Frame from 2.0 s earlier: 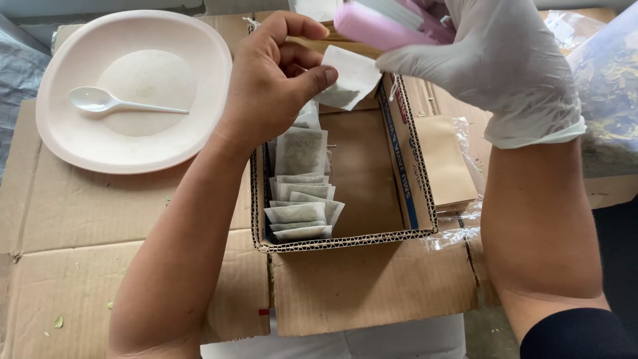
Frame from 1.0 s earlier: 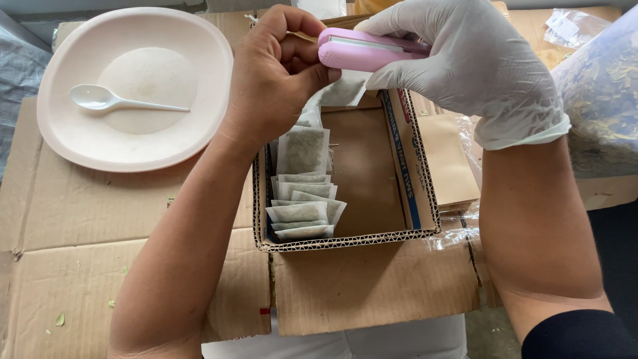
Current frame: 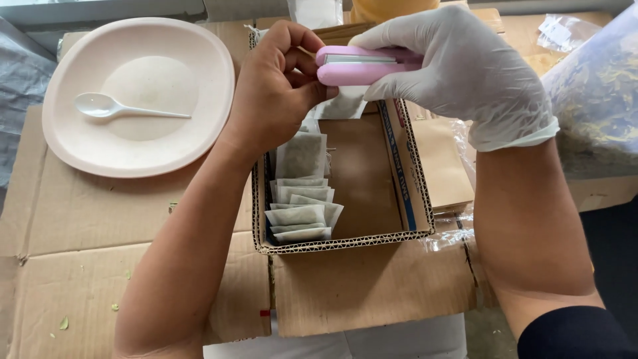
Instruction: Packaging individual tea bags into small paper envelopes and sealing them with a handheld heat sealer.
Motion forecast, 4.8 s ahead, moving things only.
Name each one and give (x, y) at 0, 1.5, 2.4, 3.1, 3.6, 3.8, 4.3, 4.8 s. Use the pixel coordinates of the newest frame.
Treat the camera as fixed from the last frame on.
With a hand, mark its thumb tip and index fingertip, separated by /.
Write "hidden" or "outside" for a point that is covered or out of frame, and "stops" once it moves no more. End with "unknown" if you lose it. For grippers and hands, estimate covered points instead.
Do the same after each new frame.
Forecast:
white tea bag with string: (342, 96) (341, 97) (342, 96) (351, 94) (347, 99) (345, 99) (345, 98) (350, 84)
left hand: (341, 85)/(319, 56) (337, 86)/(319, 53) (343, 81)/(333, 59) (340, 69)/(329, 48) (337, 72)/(332, 62) (336, 74)/(330, 70) (334, 69)/(333, 68) (334, 70)/(331, 74)
right hand: (351, 90)/(347, 63) (358, 92)/(344, 60) (381, 79)/(396, 81) (388, 65)/(405, 78) (381, 68)/(392, 76) (381, 68)/(389, 80) stops

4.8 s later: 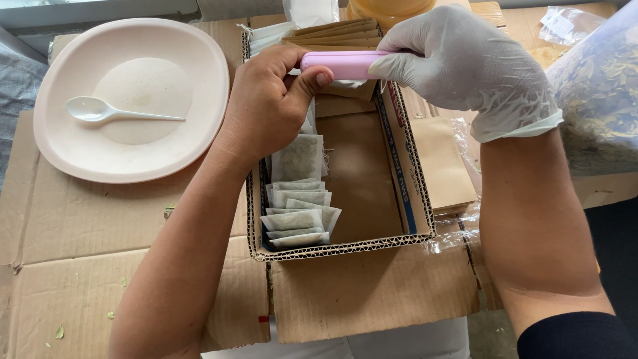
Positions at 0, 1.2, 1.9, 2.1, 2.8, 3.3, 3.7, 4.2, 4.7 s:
white tea bag with string: (344, 83) (340, 96) stops
left hand: (327, 69)/(324, 73) (328, 70)/(318, 81) (329, 68)/(317, 84) (327, 68)/(318, 81) (329, 68)/(320, 80) (328, 68)/(316, 81) (327, 66)/(319, 75) (326, 68)/(320, 76) (325, 68)/(314, 79)

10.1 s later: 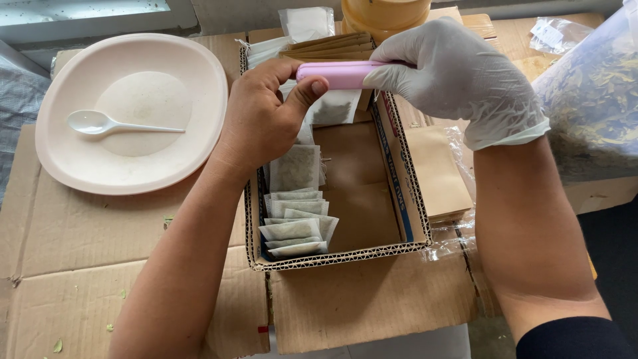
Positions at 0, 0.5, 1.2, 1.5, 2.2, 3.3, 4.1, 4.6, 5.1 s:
pink handheld heat sealer: (355, 75) (362, 63) (448, 45) (449, 60) (429, 95) hidden hidden (436, 114) (436, 114)
white tea bag with string: (335, 104) (336, 100) (337, 97) (338, 96) (346, 114) (361, 124) (361, 125) (364, 112) (369, 127)
small brown paper envelope: (441, 171) (441, 171) (441, 171) (441, 171) (441, 171) (441, 171) (435, 142) (402, 39) (366, 87)
left hand: (324, 80)/(321, 80) (328, 106)/(309, 52) (326, 101)/(312, 57) (324, 101)/(312, 60) (332, 107)/(329, 107) (344, 121)/(342, 120) (346, 123)/(344, 122) (346, 105)/(340, 95) (354, 114)/(349, 107)
right hand: (368, 76)/(378, 86) (380, 65)/(392, 79) (440, 86)/(437, 75) (451, 97)/(484, 69) (442, 121)/(434, 118) (418, 110)/(409, 118) (403, 116)/(415, 107) (419, 35)/(416, 40) (371, 54)/(362, 41)

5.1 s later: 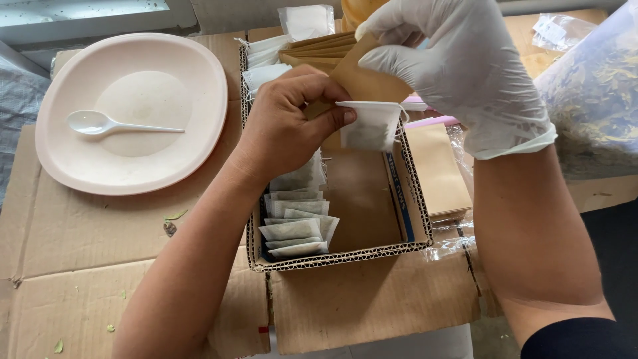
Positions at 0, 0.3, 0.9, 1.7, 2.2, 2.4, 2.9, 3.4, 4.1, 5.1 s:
white tea bag with string: (369, 126) (359, 110) (334, 61) (345, 79) (347, 87) (348, 87) (358, 89) (366, 98) (358, 122) (358, 126)
small brown paper envelope: (365, 85) (347, 80) (333, 64) (341, 33) (324, 75) (327, 76) (329, 80) (329, 81) (328, 92) (338, 102)
left hand: (353, 112)/(348, 106) (341, 100)/(333, 96) (306, 63)/(306, 57) (323, 79)/(310, 76) (330, 83)/(322, 82) (331, 82)/(323, 82) (321, 74)/(322, 65) (318, 75)/(272, 61) (324, 79)/(305, 53) (326, 76)/(323, 60)
right hand: (371, 52)/(361, 39) (383, 32)/(375, 19) (370, 66)/(340, 52) (365, 54)/(388, 45) (391, 55)/(375, 34) (364, 92)/(369, 67) (366, 80)/(378, 82) (359, 100)/(382, 88) (363, 119)/(373, 116) (372, 115)/(373, 116)

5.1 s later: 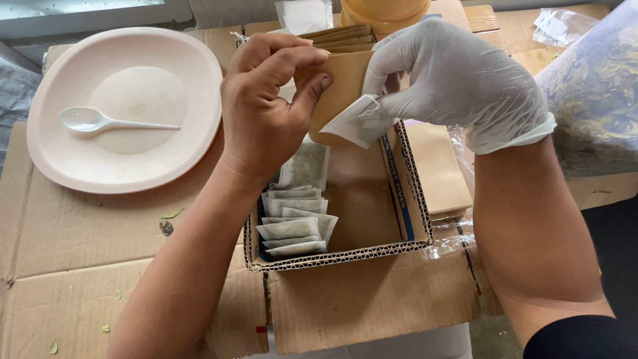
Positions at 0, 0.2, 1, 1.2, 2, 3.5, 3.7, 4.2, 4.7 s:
white tea bag with string: (358, 122) (354, 121) (357, 102) (355, 106) (347, 62) (340, 86) (345, 80) (349, 95) (340, 85)
small brown paper envelope: (337, 97) (331, 94) (334, 80) (333, 86) (352, 134) (359, 118) (360, 116) (362, 131) (351, 116)
left hand: (325, 70)/(322, 54) (323, 79)/(311, 44) (282, 135)/(282, 17) (315, 115)/(316, 30) (318, 125)/(324, 125) (321, 108)/(330, 104) (327, 110)/(324, 103) (329, 124)/(325, 121) (319, 109)/(312, 116)
right hand: (373, 111)/(373, 112) (374, 105)/(371, 110) (385, 91)/(375, 94) (374, 99)/(372, 99) (351, 70)/(364, 64) (359, 66)/(333, 31) (360, 62)/(342, 27) (364, 78)/(340, 57) (363, 84)/(337, 70)

